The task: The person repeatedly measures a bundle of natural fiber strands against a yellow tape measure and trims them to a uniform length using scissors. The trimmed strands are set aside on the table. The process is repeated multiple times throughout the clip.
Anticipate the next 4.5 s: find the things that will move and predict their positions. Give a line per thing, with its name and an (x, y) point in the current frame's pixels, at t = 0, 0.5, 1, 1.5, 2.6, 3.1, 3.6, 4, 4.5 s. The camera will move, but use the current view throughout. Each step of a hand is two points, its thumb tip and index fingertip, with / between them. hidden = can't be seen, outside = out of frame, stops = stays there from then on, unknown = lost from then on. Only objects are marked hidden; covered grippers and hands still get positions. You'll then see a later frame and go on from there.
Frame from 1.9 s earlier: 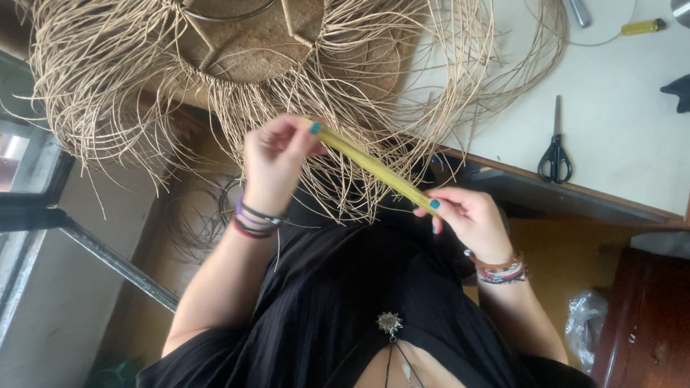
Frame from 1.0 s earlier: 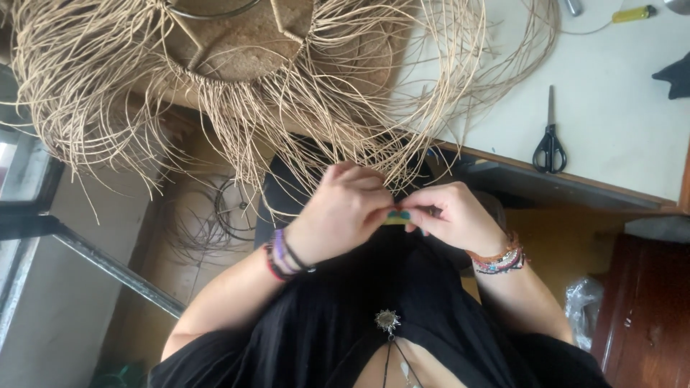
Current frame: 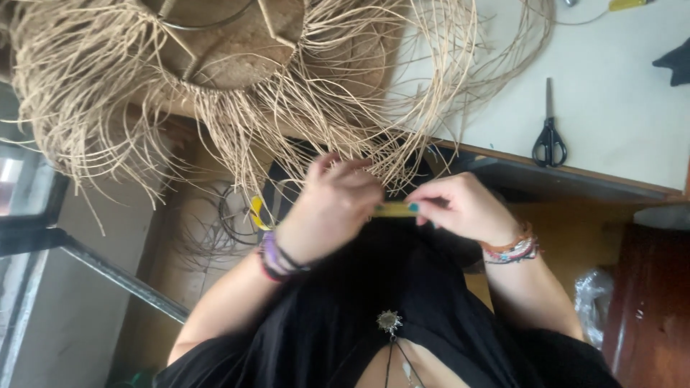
yellow tape measure: (392, 210) (360, 192) (425, 220) (425, 210) (483, 225) (487, 230) (492, 228) (488, 225) (489, 222)
left hand: (376, 204)/(377, 201) (271, 182)/(279, 181) (428, 209)/(424, 210) (355, 189)/(349, 193) (446, 212)/(446, 220) (436, 212)/(434, 220) (435, 208)/(429, 217) (428, 205)/(422, 213) (421, 202)/(417, 208)
right hand: (417, 206)/(406, 206) (470, 201)/(460, 194) (444, 210)/(434, 208) (522, 219)/(511, 222) (533, 229)/(523, 219) (559, 237)/(550, 228) (574, 237)/(566, 229) (580, 239)/(571, 231) (590, 242)/(582, 235)

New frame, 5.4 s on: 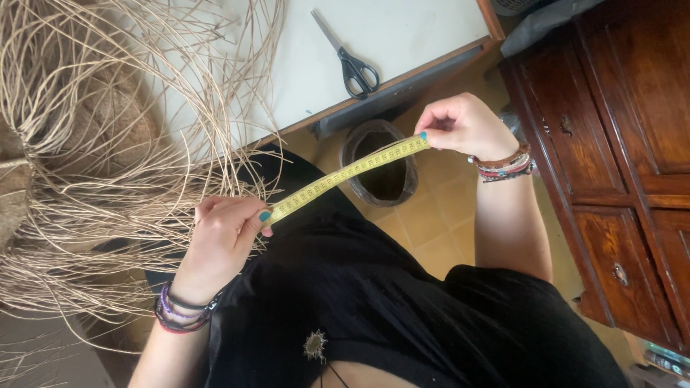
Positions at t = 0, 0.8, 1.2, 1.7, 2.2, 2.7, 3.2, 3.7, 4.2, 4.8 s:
yellow tape measure: (345, 174) (137, 342) stops
black-handled scissors: (348, 60) (348, 60) (348, 60) (373, 83) (296, 202) (280, 207) (273, 211) (332, 59) (303, 74) (303, 74)
small bunch of natural fiber strands: (350, 166) (334, 188) (308, 173) (272, 165) (259, 183) (259, 192) (249, 206) (244, 210) (212, 179) (212, 173)
left hand: (267, 213)/(271, 218) (325, 199)/(329, 195) (291, 191)/(302, 205) (253, 186)/(268, 206) (245, 199)/(261, 217) (250, 203)/(266, 222) (246, 225)/(266, 238) (240, 231)/(262, 242) (185, 190)/(201, 173) (205, 188)/(222, 180)
right hand: (423, 138)/(415, 133) (350, 180)/(348, 180) (356, 86)/(344, 75) (383, 107)/(384, 88) (308, 246)/(296, 212) (295, 247)/(283, 204) (299, 236)/(305, 223) (350, 71)/(350, 63) (249, 185)/(235, 189) (242, 189)/(220, 183)

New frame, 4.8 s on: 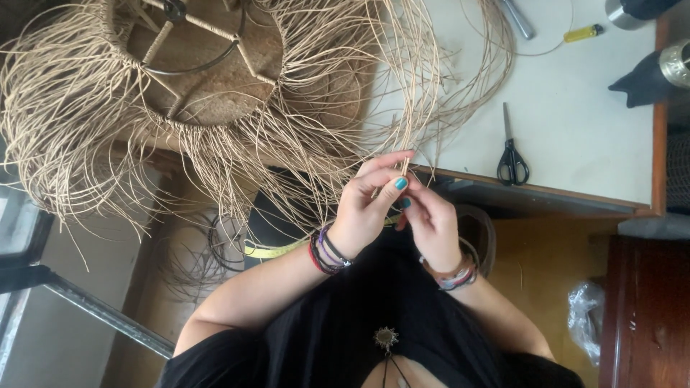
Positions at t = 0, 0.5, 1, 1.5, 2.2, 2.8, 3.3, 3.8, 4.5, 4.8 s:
small bunch of natural fiber strands: (405, 172) (369, 185) (412, 218) (376, 190) (395, 205) (402, 214) (387, 204) (329, 200) (391, 214) (427, 215)
left hand: (403, 180)/(417, 182) (251, 121)/(268, 124) (404, 216)/(391, 180) (228, 175)/(234, 191) (358, 199)/(355, 205) (394, 224)/(384, 196) (332, 197)/(329, 199) (318, 190)/(308, 200) (348, 203)/(349, 193) (422, 218)/(416, 222)
right hand: (409, 196)/(396, 181) (458, 212)/(448, 213) (425, 215)/(417, 217) (465, 204)/(455, 205) (433, 210)/(423, 212) (413, 212)/(409, 213) (452, 211)/(446, 210) (448, 208)/(431, 180) (442, 217)/(433, 217) (432, 221)/(427, 221)

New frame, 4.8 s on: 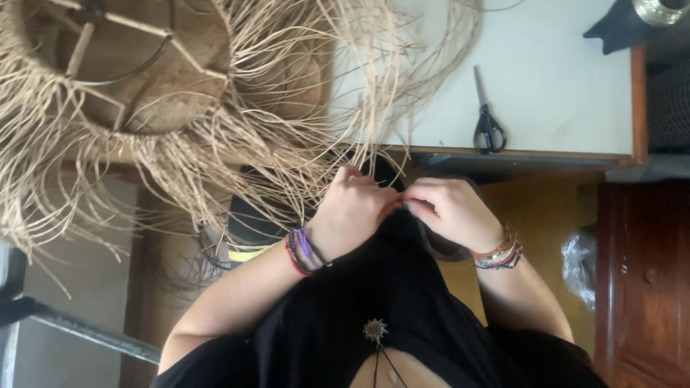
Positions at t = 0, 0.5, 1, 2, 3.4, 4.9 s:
black-handled scissors: (485, 119) (477, 135) (424, 219) (376, 218) (476, 116) (476, 116)
small bunch of natural fiber strands: (400, 197) (391, 183) (344, 186) (358, 212) (335, 165) (368, 204)
left hand: (395, 201)/(389, 206) (360, 197)/(362, 206) (330, 189)/(331, 201) (346, 228)/(346, 243) (327, 164)/(346, 163) (369, 205)/(350, 210)
right hand: (407, 202)/(401, 203) (474, 171)/(495, 132) (441, 262)/(421, 233) (382, 247)/(368, 230) (357, 186)/(342, 183) (376, 198)/(376, 206)

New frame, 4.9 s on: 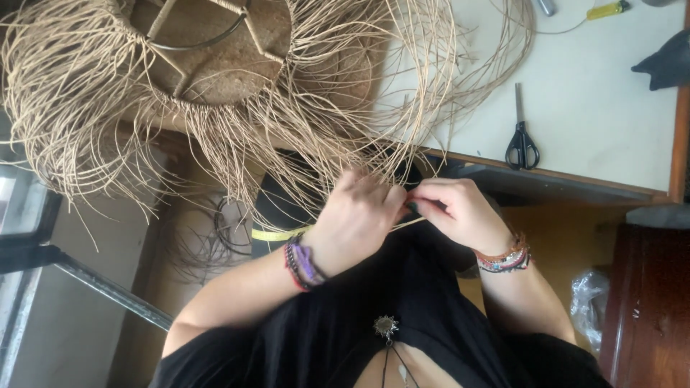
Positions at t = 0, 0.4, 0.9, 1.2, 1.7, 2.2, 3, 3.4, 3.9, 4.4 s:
black-handled scissors: (521, 134) (521, 134) (521, 134) (521, 134) (521, 134) (521, 134) (521, 134) (513, 148) (491, 246) (448, 208)
small bunch of natural fiber strands: (408, 205) (364, 176) (412, 205) (389, 182) (397, 207) (420, 201) (438, 195) (423, 178) (398, 169) (421, 201)
left hand: (410, 205)/(390, 207) (228, 189)/(260, 156) (408, 216)/(402, 196) (332, 175)/(332, 180) (389, 227)/(381, 163) (362, 203)/(359, 207) (410, 201)/(412, 209) (396, 187)/(397, 203) (380, 174)/(384, 176) (407, 209)/(403, 216)
right hand: (415, 200)/(413, 208) (467, 198)/(454, 197) (416, 205)/(417, 208) (457, 198)/(446, 195) (417, 209)/(413, 208) (480, 206)/(472, 207) (507, 151)/(507, 141) (505, 176)/(522, 152) (480, 265)/(458, 242) (431, 244)/(424, 218)

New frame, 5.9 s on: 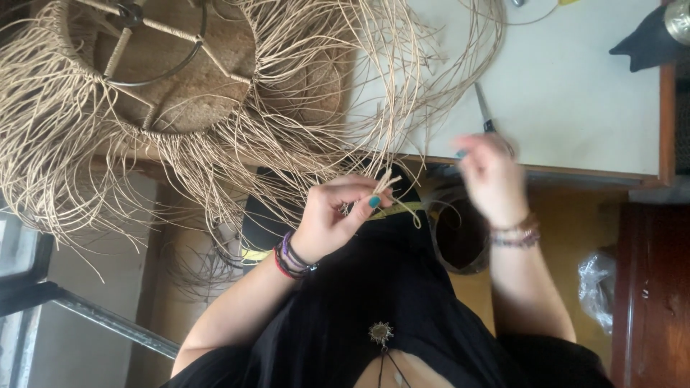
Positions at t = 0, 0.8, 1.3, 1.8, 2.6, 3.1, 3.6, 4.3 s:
small bunch of natural fiber strands: (385, 184) (378, 165) (338, 195) (386, 209) (365, 208) (375, 189) (363, 206) (404, 192)
left hand: (378, 198)/(387, 207) (373, 175)/(388, 178) (161, 146)/(185, 146) (390, 236)/(373, 211) (291, 214)/(290, 215) (272, 196)/(288, 187) (281, 189)/(270, 155) (387, 202)/(386, 211)
right hand: (465, 158)/(457, 146) (378, 191)/(371, 183) (435, 213)/(428, 212) (393, 209)/(395, 218) (419, 215)/(415, 212) (462, 202)/(455, 201) (457, 204)/(451, 204) (491, 156)/(502, 132)

